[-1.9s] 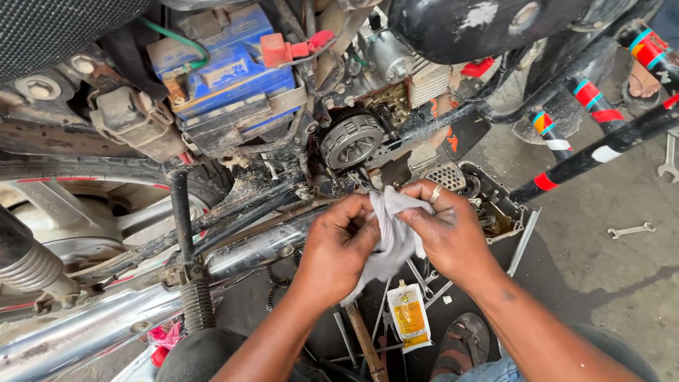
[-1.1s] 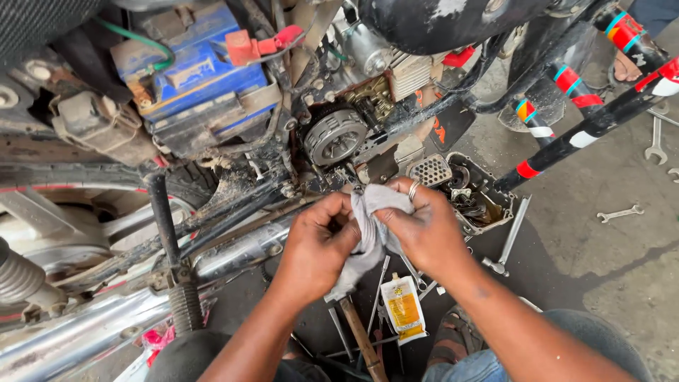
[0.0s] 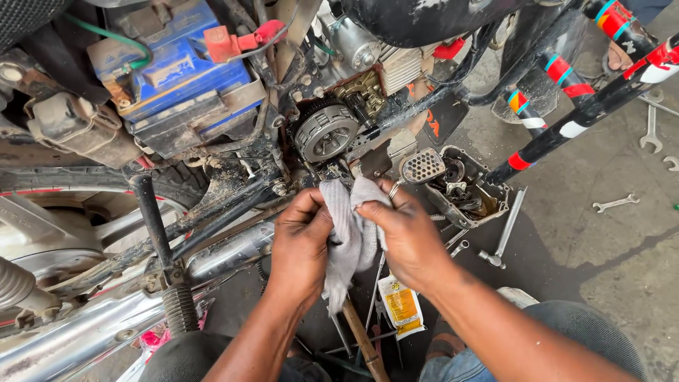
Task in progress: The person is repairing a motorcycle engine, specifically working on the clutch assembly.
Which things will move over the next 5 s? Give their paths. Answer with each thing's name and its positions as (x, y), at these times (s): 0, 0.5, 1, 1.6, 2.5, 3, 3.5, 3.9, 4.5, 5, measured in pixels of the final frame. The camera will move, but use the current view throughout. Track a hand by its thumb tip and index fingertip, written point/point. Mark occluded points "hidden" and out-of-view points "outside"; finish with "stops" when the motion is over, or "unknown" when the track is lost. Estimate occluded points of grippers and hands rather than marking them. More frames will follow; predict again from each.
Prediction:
grey cloth rag: (349, 233) (344, 241) (334, 235) outside hidden hidden hidden hidden hidden hidden
small metal washer: hidden hidden (363, 205) (366, 188) (331, 144) (330, 141) (333, 139) (332, 139) hidden hidden
left hand: (336, 205)/(344, 205) (325, 204)/(334, 199) (312, 203)/(321, 197) outside (325, 196)/(319, 172) (317, 201)/(327, 152) (321, 194)/(325, 147) (321, 197)/(326, 146) (322, 195)/(326, 148) (330, 191)/(329, 154)
right hand: (361, 206)/(355, 188) (351, 226)/(364, 182) (368, 207)/(367, 210) (372, 195)/(370, 201) (335, 147)/(337, 143) (335, 144)/(338, 142) (337, 143)/(341, 144) (336, 140)/(341, 147) (336, 140)/(342, 151) (344, 139)/(351, 148)

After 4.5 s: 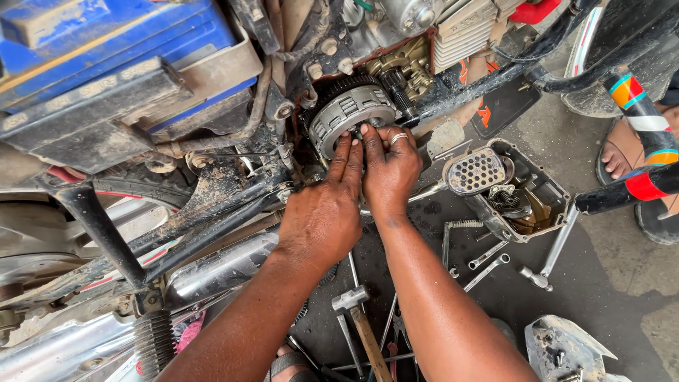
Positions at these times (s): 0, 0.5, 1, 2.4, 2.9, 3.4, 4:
left hand: (341, 203)/(350, 140) (353, 200)/(355, 149) (382, 252)/(382, 215) unknown
right hand: (365, 128)/(370, 142) (376, 128)/(384, 140) (633, 296)/(636, 271) (530, 334)/(537, 323) outside/(516, 364) outside outside

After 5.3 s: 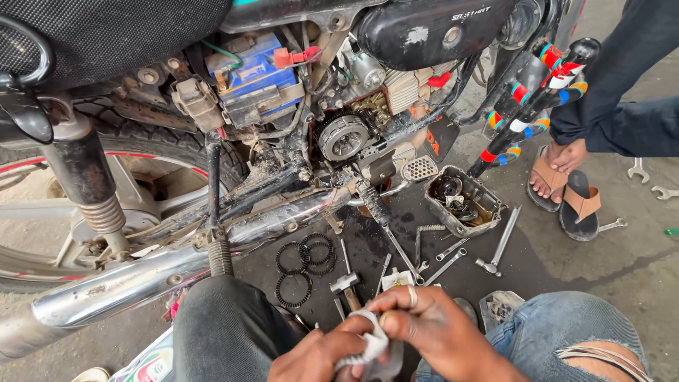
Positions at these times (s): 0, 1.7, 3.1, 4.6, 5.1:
metal clutch lock nut: hidden (369, 168) (361, 149) stops
right hand: (386, 324)/(371, 313) (369, 177)/(375, 169) (355, 151)/(363, 150) stops

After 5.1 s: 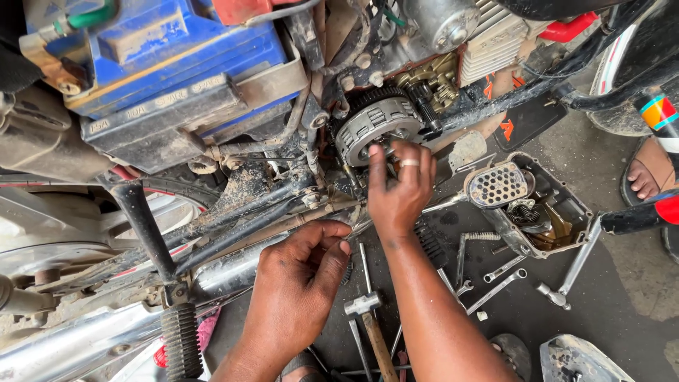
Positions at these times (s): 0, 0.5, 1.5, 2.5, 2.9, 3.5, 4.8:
left hand: (344, 249)/(347, 236) (345, 250)/(348, 233) (345, 249)/(348, 237) (343, 246)/(345, 233) (341, 248)/(344, 233) (342, 246)/(344, 233) (343, 265)/(346, 245)
right hand: (376, 147)/(392, 144) (377, 147)/(391, 143) (376, 146)/(391, 140) (372, 147)/(389, 139) (374, 144)/(388, 137) (375, 145)/(384, 139) (350, 278)/(360, 267)

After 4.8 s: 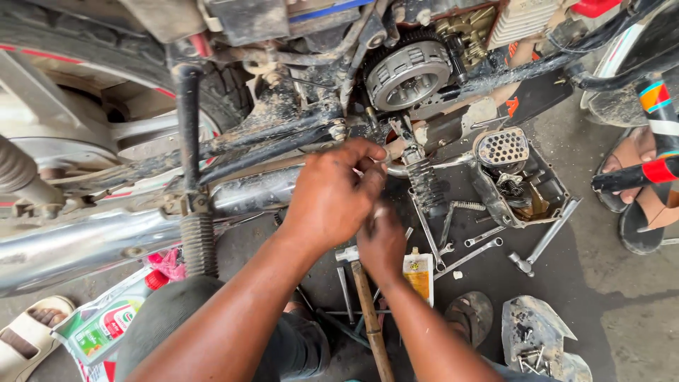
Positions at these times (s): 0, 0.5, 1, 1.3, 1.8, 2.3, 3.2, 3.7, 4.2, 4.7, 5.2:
wooden-handled hammer: (366, 300) (377, 314) (375, 290) (378, 283) (440, 299) (463, 295) (577, 202) (594, 194) (613, 198) (546, 208) (578, 208)
steel chisel: (346, 295) (346, 295) (351, 289) (353, 285) (437, 233) (488, 169) (469, 96) (475, 83) (478, 87) (466, 90) (477, 90)
left hand: (377, 173)/(379, 159) (383, 271)/(372, 264) (355, 289)/(344, 293) (358, 288)/(350, 295) (433, 224)/(434, 199) (542, 161)/(503, 170) (511, 109)/(526, 92) (505, 89)/(519, 73) (499, 83)/(507, 73) (506, 96)/(519, 72) (510, 94)/(521, 79)
right hand: (360, 213)/(370, 205) (366, 295)/(378, 284) (365, 286)/(373, 296) (372, 285)/(379, 289) (431, 295)/(429, 303) (451, 297)/(446, 308) (547, 194)/(568, 178) (570, 180)/(586, 164) outside/(599, 174) (568, 178)/(540, 198) (610, 176)/(565, 193)

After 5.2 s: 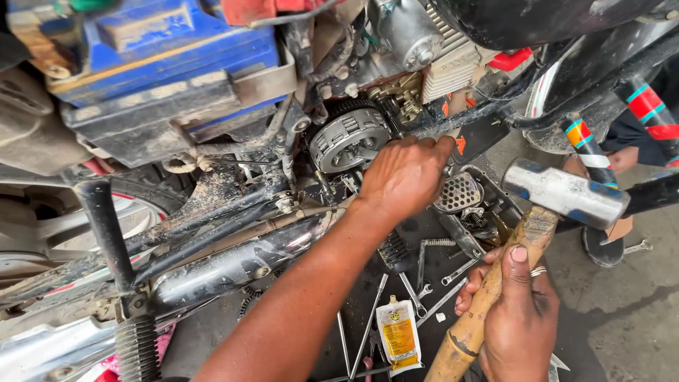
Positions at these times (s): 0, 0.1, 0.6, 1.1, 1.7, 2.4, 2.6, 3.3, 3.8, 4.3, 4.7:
wooden-handled hammer: (509, 267) (508, 264) (526, 267) (486, 273) (516, 272) (491, 261) (499, 263) (537, 272) (489, 262) stops
left hand: (431, 166)/(438, 153) (430, 167)/(439, 154) (431, 159)/(434, 153) (436, 162)/(439, 154) (426, 163)/(435, 151) (432, 174)/(440, 166) (434, 162)/(442, 149) (424, 151)/(426, 145) (431, 161)/(439, 145) (428, 163)/(434, 152) (426, 161)/(431, 151)
right hand: (523, 248)/(491, 260) (520, 246)/(489, 259) (547, 256)/(492, 254) (501, 259)/(462, 266) (565, 270)/(494, 259) (513, 244)/(469, 258) (521, 245)/(477, 257) (584, 268)/(520, 261) (472, 249)/(473, 253) (496, 246)/(478, 248) (511, 250)/(474, 251)

